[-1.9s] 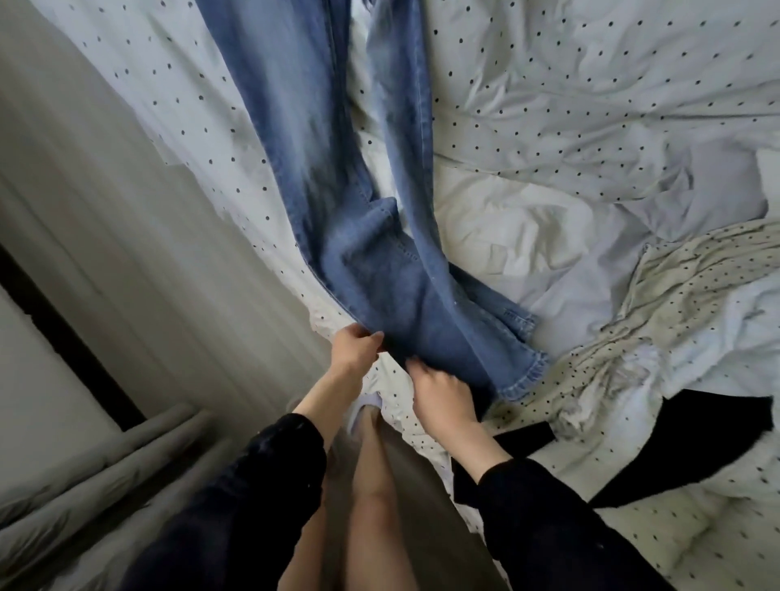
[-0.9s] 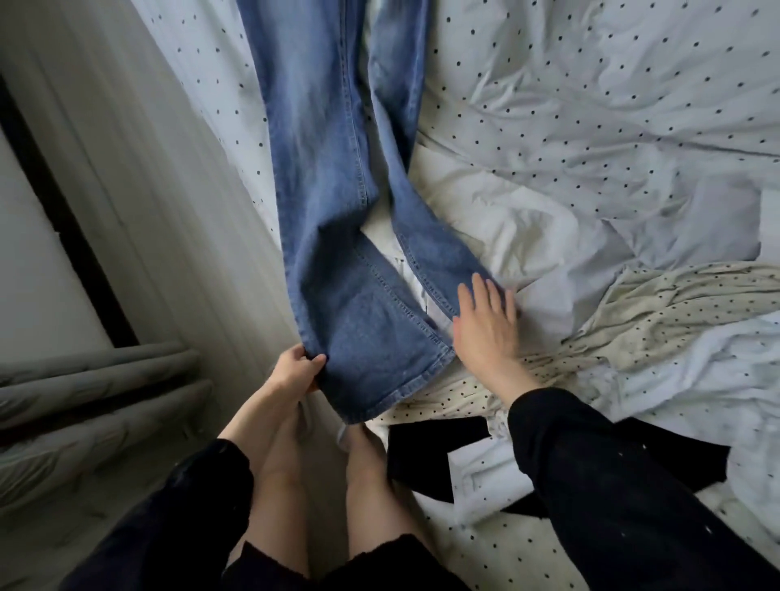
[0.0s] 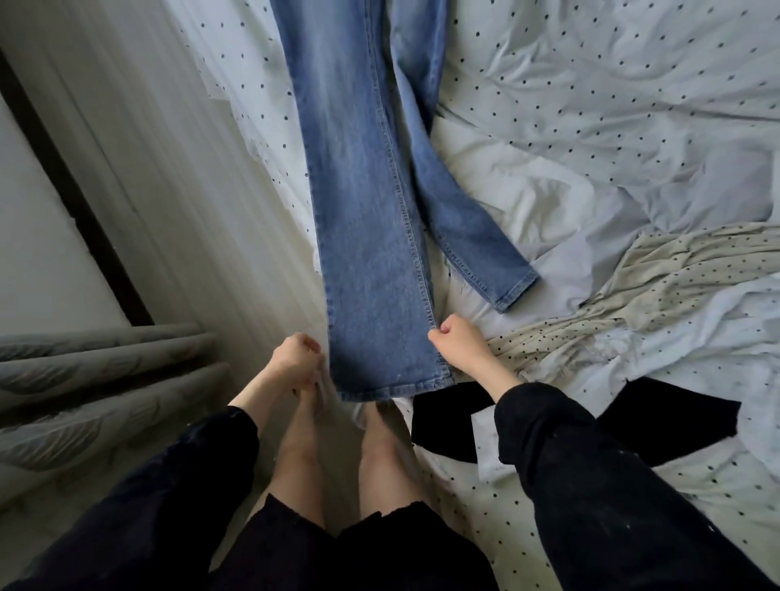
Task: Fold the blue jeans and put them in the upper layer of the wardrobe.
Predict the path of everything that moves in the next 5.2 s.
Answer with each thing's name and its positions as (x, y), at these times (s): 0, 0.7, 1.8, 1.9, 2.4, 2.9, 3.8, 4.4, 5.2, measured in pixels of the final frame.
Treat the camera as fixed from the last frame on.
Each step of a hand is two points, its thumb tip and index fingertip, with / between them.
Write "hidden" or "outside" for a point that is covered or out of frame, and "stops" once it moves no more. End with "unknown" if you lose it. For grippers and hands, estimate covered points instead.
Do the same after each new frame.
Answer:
blue jeans: (372, 158) (348, 185) (353, 130) (351, 127) (354, 115) (407, 135) (389, 98) (389, 98) (395, 62)
left hand: (319, 359)/(321, 358) (492, 318)/(479, 272) (483, 319)/(476, 316) (482, 320)/(474, 315) (477, 336)/(466, 335) (471, 359)/(483, 350) (402, 263)/(415, 259) outside outside
right hand: (435, 331)/(443, 341) (513, 278)/(521, 286) (537, 306)/(516, 328) (521, 314)/(500, 339) (553, 302)/(555, 300) (595, 340)/(589, 328) (481, 274)/(483, 268) outside outside

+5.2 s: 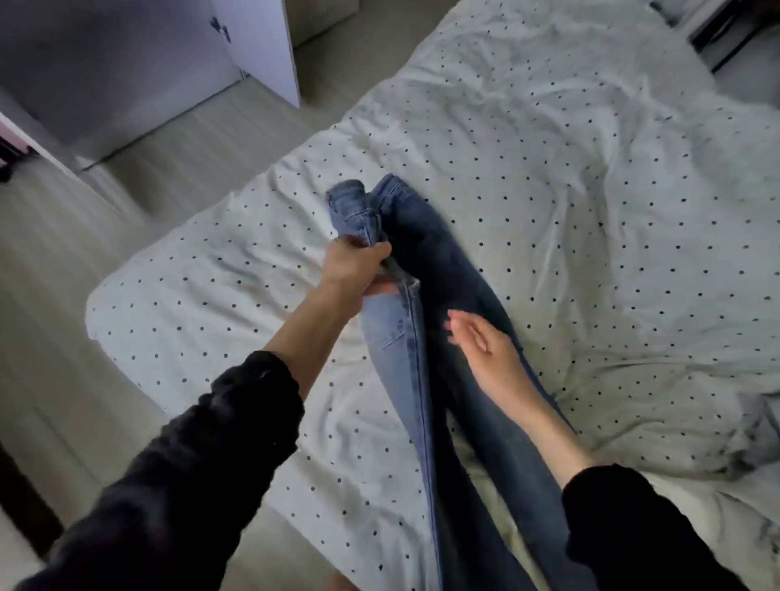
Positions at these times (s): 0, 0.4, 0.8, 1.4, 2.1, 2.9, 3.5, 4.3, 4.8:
blue jeans: (433, 378) (459, 378) (463, 391) (469, 394) (486, 428) (478, 422) (478, 434) (475, 443) (468, 424)
left hand: (389, 249)/(381, 249) (468, 296)/(462, 256) (445, 441)/(450, 393) outside/(485, 573) outside outside outside outside outside
right hand: (448, 322)/(439, 311) (468, 393)/(498, 369) (471, 489)/(508, 447) outside outside outside outside outside outside/(644, 563)

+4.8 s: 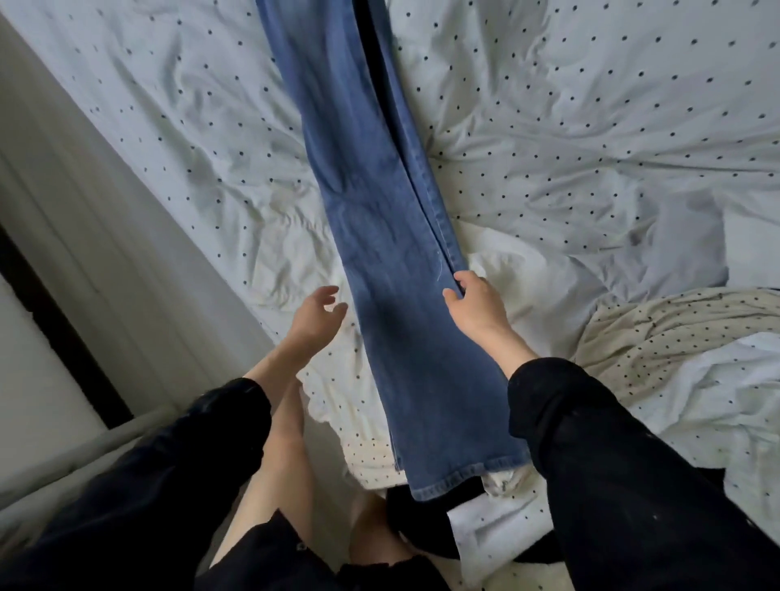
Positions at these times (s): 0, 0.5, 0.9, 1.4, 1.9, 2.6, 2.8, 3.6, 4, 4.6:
blue jeans: (378, 219) (338, 89) (318, 28) (313, 22) outside (349, 52) (355, 66) (415, 247) (432, 264) (425, 264)
left hand: (343, 301)/(335, 284) (272, 32)/outside outside outside outside outside outside (404, 245)/(425, 210) (369, 183)/(367, 163) (399, 191)/(398, 163)
right hand: (446, 286)/(454, 273) (362, 62)/(370, 72) outside outside outside (334, 117)/(352, 72) (320, 120)/(345, 76) (461, 233)/(468, 223) (369, 253)/(394, 240) (379, 305)/(406, 276)

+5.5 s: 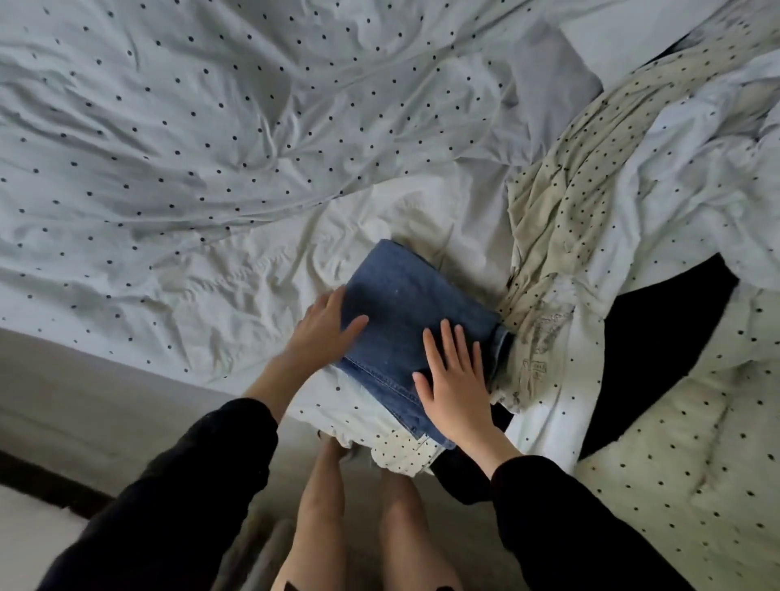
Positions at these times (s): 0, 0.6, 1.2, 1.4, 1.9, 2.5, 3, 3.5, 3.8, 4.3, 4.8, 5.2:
blue jeans: (408, 329) (386, 361) (376, 358) (374, 345) (373, 351) (376, 354) (372, 351) (372, 345) (371, 342) outside outside hidden
left hand: (362, 316)/(342, 283) (353, 357)/(326, 354) (338, 443)/(344, 375) (323, 384)/(345, 354) (328, 422)/(346, 348) (311, 391)/(342, 366) (308, 399)/(346, 361) (314, 383)/(334, 351) (304, 395)/(324, 356) outside unknown
right hand: (417, 373)/(429, 339) (422, 394)/(427, 357) (406, 431)/(395, 363) (391, 416)/(396, 351) (397, 366)/(384, 326) (386, 455)/(398, 367) (408, 406)/(399, 359) (405, 410)/(398, 354) (416, 404)/(403, 353) (101, 232)/(28, 162) outside unknown

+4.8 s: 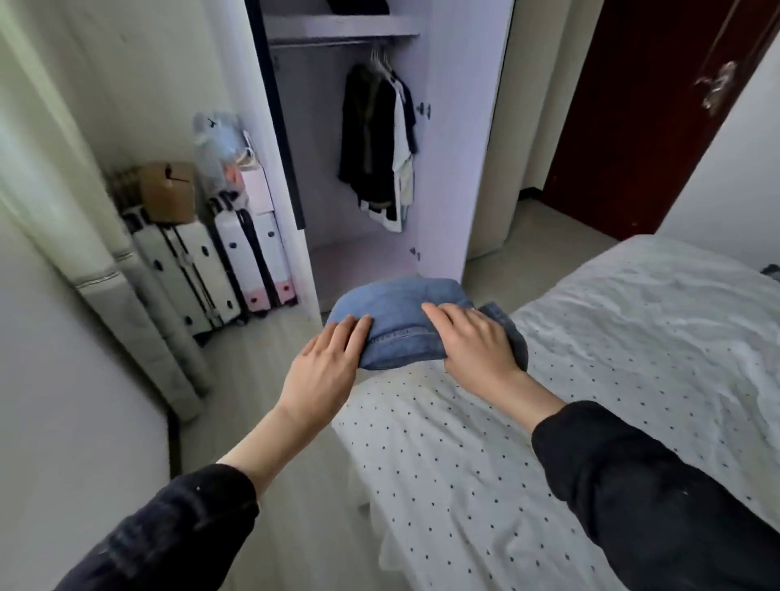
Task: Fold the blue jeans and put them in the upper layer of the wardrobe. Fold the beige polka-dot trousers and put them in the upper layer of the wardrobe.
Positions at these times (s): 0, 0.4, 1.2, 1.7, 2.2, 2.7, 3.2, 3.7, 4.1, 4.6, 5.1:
blue jeans: (408, 320) (358, 218) (360, 81) (387, 23) outside (379, 3) (377, 2) (378, 5) (378, 5) hidden hidden
left hand: (339, 378)/(361, 324) (328, 255)/(332, 214) (337, 87)/(348, 59) (367, 27)/outside outside (369, 11)/outside (380, 11)/outside (391, 62)/(392, 45) (421, 127)/(423, 122) (472, 180)/(481, 190) (494, 250)/(514, 256)
right hand: (463, 364)/(438, 317) (391, 243)/(373, 213) (382, 80)/(373, 58) (405, 28)/(399, 3) outside (390, 10)/(381, 3) (389, 13)/outside (403, 65)/(400, 52) (430, 135)/(432, 130) (491, 193)/(503, 191) (502, 271)/(525, 275)

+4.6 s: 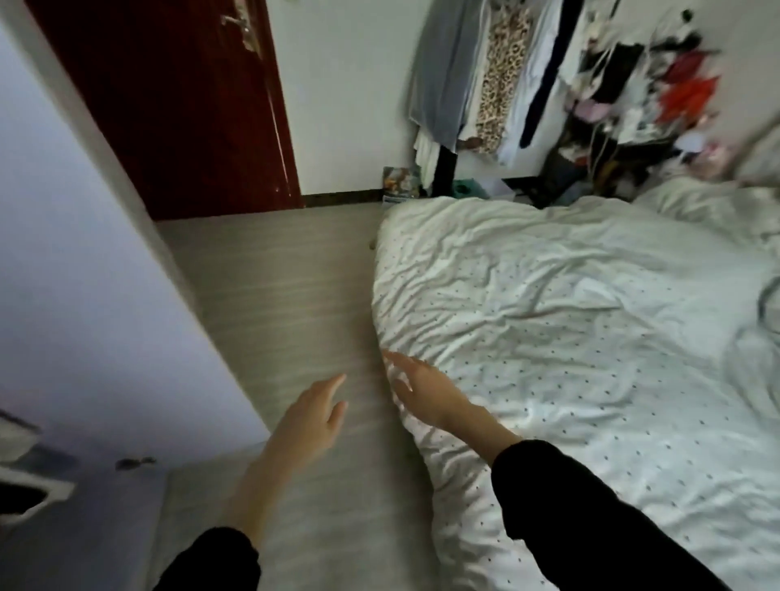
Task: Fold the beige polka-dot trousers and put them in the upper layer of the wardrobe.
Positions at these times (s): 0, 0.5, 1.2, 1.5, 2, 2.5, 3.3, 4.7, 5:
left hand: (353, 399)/(343, 376) (660, 519)/(656, 481) outside outside outside outside outside outside outside
right hand: (394, 380)/(387, 350) (750, 552)/(740, 506) outside outside outside outside outside outside outside

